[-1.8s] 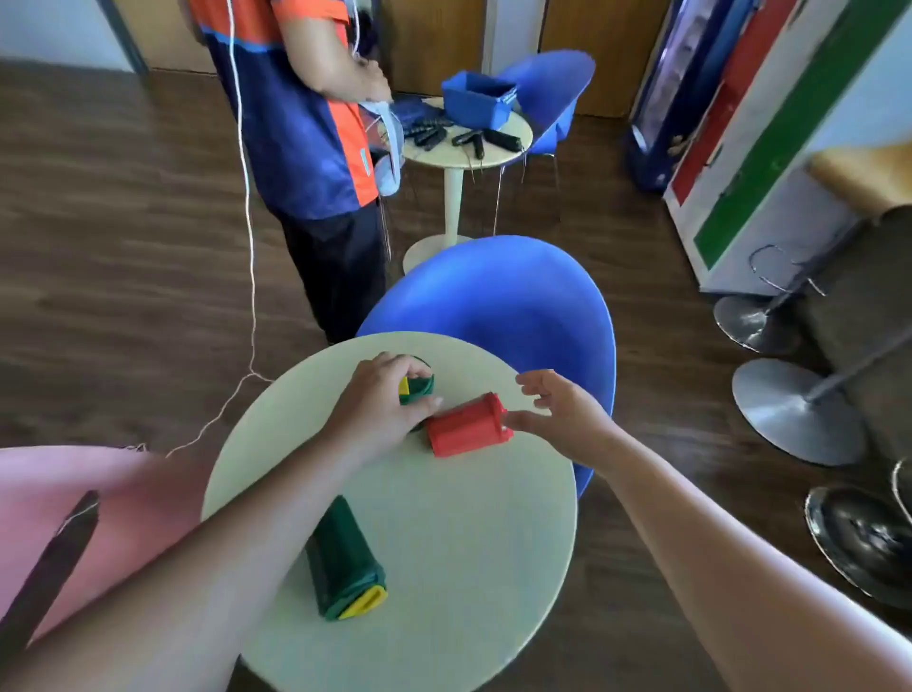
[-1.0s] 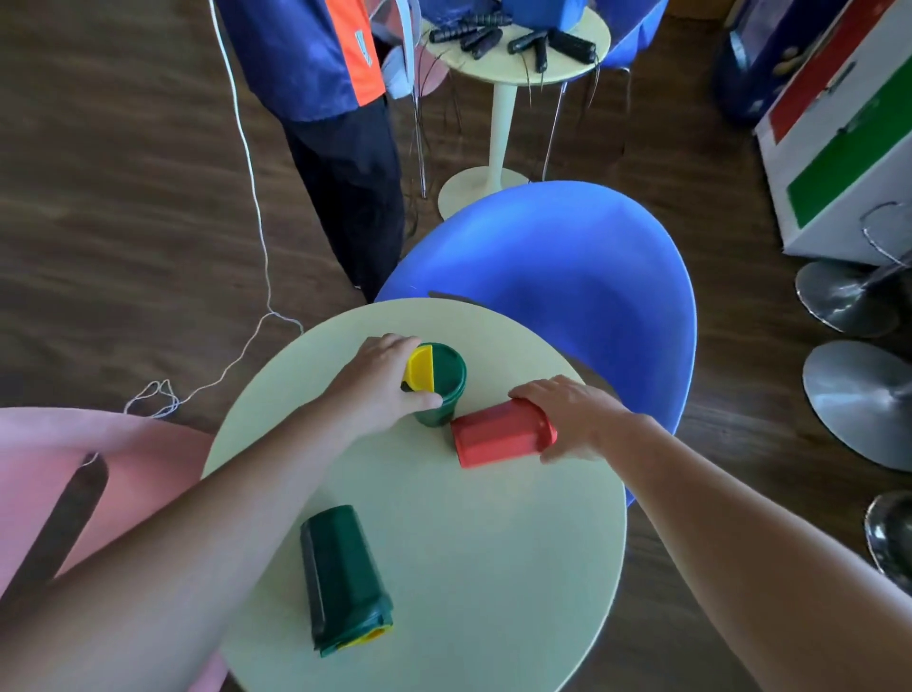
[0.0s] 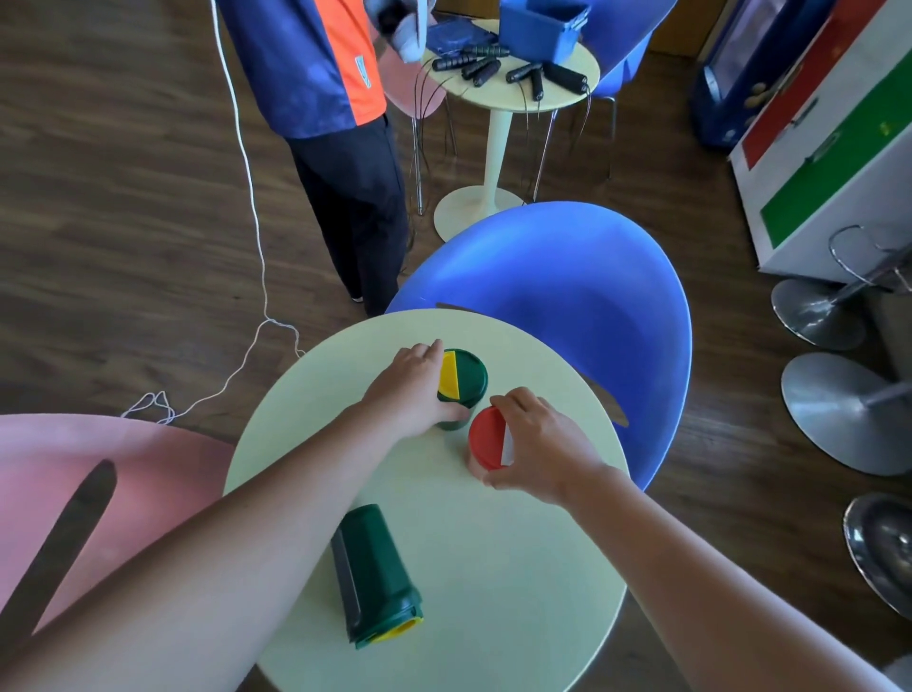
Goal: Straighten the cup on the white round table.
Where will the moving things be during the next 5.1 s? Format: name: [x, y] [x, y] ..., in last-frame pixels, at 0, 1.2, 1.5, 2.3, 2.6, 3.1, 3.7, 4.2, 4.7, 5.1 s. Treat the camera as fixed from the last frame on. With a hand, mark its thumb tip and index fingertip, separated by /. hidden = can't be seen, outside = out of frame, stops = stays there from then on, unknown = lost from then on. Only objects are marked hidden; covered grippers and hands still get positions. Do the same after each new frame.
green cup with yellow lid flap: [460, 384] [435, 431] [435, 431] [435, 431] [435, 431] [435, 431] [435, 431] [435, 431] [435, 431] hidden
red cup with white lid flap: [492, 441] [491, 447] [491, 454] [491, 453] [492, 449] [492, 450] [497, 451] [503, 450] [547, 476] [547, 476]
green cup with yellow lid flap: [376, 575] [376, 575] [374, 570] [355, 542] [371, 521] [377, 510] [456, 498] [466, 497] [452, 515] hidden
left hand: [472, 409]/[438, 335] [411, 492]/[354, 411] [408, 588]/[341, 543] [374, 499]/[338, 539] [394, 470]/[344, 511] [407, 524]/[356, 459] [487, 521]/[427, 463] [500, 514]/[427, 462] [627, 506]/[568, 422] outside
right hand: [480, 473]/[491, 397] [482, 475]/[493, 400] [481, 480]/[492, 403] [481, 483]/[492, 407] [478, 478]/[493, 405] [479, 481]/[492, 404] [500, 487]/[494, 400] [503, 487]/[495, 388] [644, 510]/[687, 405] outside

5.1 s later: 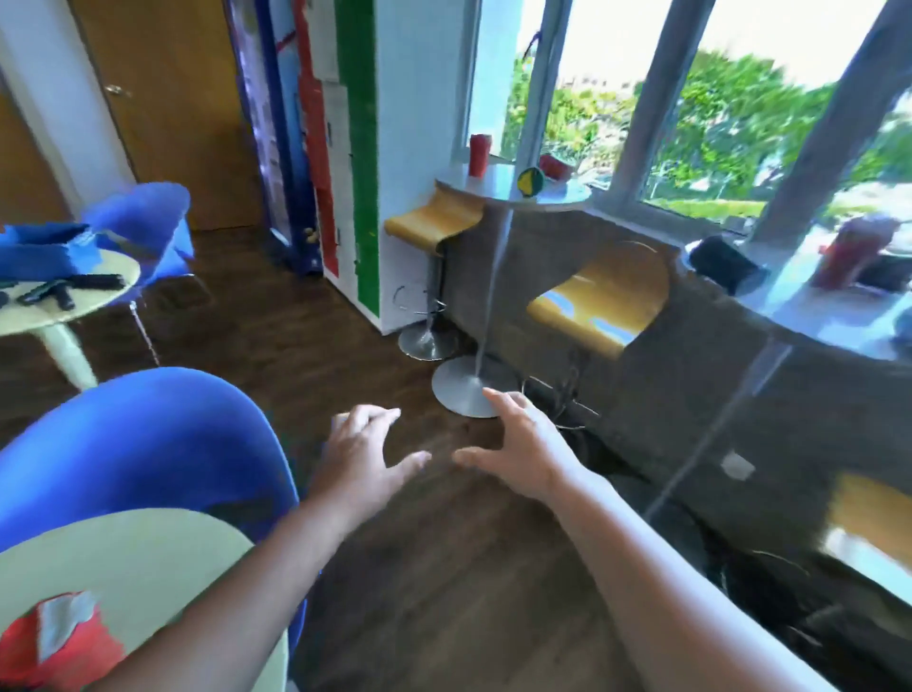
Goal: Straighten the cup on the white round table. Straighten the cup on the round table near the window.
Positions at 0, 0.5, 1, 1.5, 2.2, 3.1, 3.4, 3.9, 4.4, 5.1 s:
green cup with yellow lid flap: [727, 265] [727, 265] [727, 265] [730, 263] [733, 264] [775, 235] [809, 244] [816, 255] [819, 254] [830, 247]
green cup with yellow lid flap: hidden outside outside outside [881, 276] [864, 281] [861, 280] [862, 275] [865, 271] [873, 264]
left hand: [429, 453]/[398, 417] [789, 354]/[742, 326] [788, 261]/[770, 239] [715, 265]/[736, 241] [714, 265]/[737, 243] [765, 236]/[773, 212] [820, 247]/[828, 220] [836, 258]/[838, 230] [850, 258]/[830, 227] [837, 238]/[832, 213]
right hand: [451, 457]/[486, 385] [801, 373]/[831, 329] [903, 311]/outside [906, 336]/outside [872, 258]/[898, 240] [870, 261]/[882, 238] [868, 262]/[882, 236] [870, 260]/[883, 234] [867, 256]/[884, 232] [848, 223]/[859, 226]

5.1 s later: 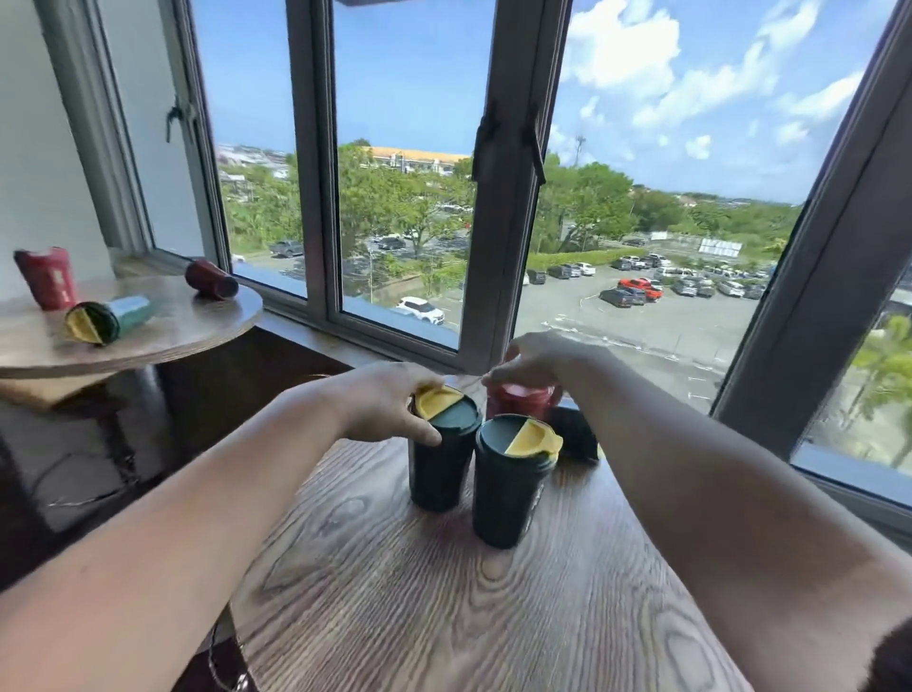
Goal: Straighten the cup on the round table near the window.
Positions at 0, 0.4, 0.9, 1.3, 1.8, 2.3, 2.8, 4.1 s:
green cup with yellow lid flap: [442, 449] [440, 449] [442, 449] [446, 446] [443, 448] [429, 451] [424, 450] [430, 417]
green cup with yellow lid flap: [512, 479] [512, 479] [512, 479] [512, 479] [512, 479] [512, 479] [512, 479] [517, 455]
green cup with yellow lid flap: [574, 435] [574, 435] [574, 435] [569, 418] [577, 335] [502, 320] [400, 517] [383, 517]
left hand: [440, 437]/[445, 376] [440, 437]/[446, 374] [441, 437]/[446, 374] [442, 438]/[450, 375] [443, 439]/[446, 375] [416, 421]/[442, 378] [416, 420]/[444, 375] [414, 526]/[416, 464]
right hand: [484, 380]/[513, 372] [473, 397]/[505, 387] [540, 345]/[563, 353] [581, 444]/[595, 425] [592, 348]/[614, 316] [519, 288]/[556, 290] [391, 452]/[503, 418] [526, 472]/[534, 423]

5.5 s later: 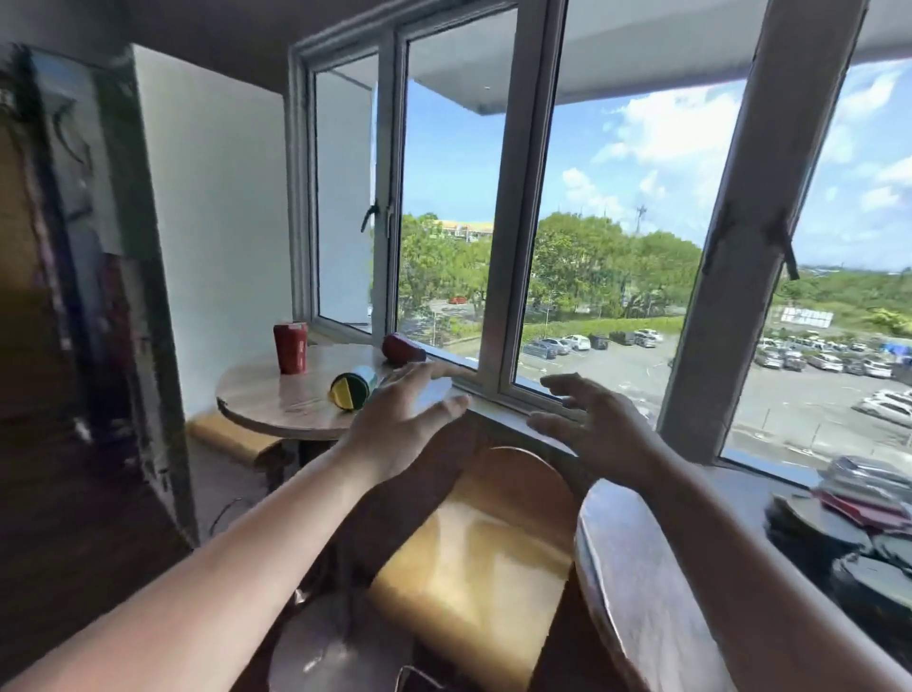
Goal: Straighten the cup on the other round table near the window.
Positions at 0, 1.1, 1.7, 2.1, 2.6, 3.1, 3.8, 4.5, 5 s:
red cup with white lid flap: [291, 348] [291, 348] [297, 353] [294, 353] [293, 355] [293, 354] [352, 361] stops
red cup with white lid flap: [403, 351] [403, 351] [403, 351] [404, 351] [377, 334] [368, 341] [369, 335] [364, 330] [362, 325]
left hand: [464, 396]/[461, 372] [296, 327]/[292, 317] [298, 325]/[282, 314] [298, 327]/[287, 317] [299, 329]/[287, 319] [302, 330]/[277, 317] [341, 345]/[346, 327] [339, 345]/[346, 326] [335, 320]/[348, 318]
right hand: [524, 420]/[537, 380] [383, 328]/[392, 318] [389, 333]/[406, 327] [386, 346]/[403, 344] [370, 330]/[386, 311] [361, 344]/[374, 327] [367, 330]/[376, 326] [364, 328]/[374, 324] [337, 358]/[372, 355]

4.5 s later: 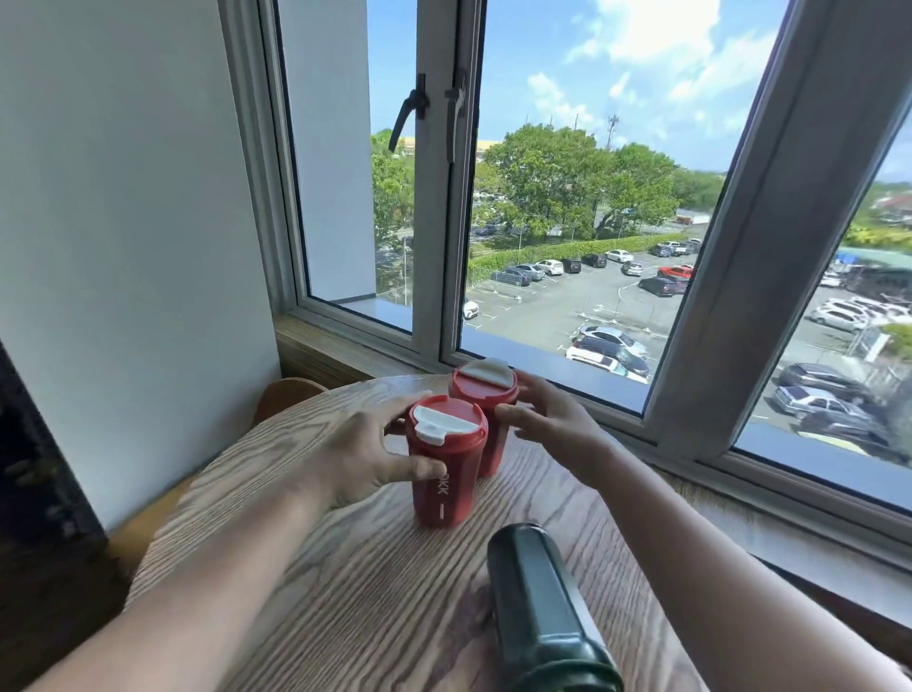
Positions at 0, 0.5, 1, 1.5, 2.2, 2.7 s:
green cup with yellow lid flap: [547, 615] [547, 615] [552, 571] [530, 454] [524, 462] [525, 461]
left hand: [444, 473]/[434, 396] [442, 426]/[443, 383] [439, 427]/[441, 383] [445, 421]/[444, 385] stops
right hand: [495, 411]/[494, 379] [527, 636]/[574, 535] [518, 629]/[581, 556] [520, 452]/[524, 410] [530, 452]/[518, 412] [515, 441]/[518, 385]

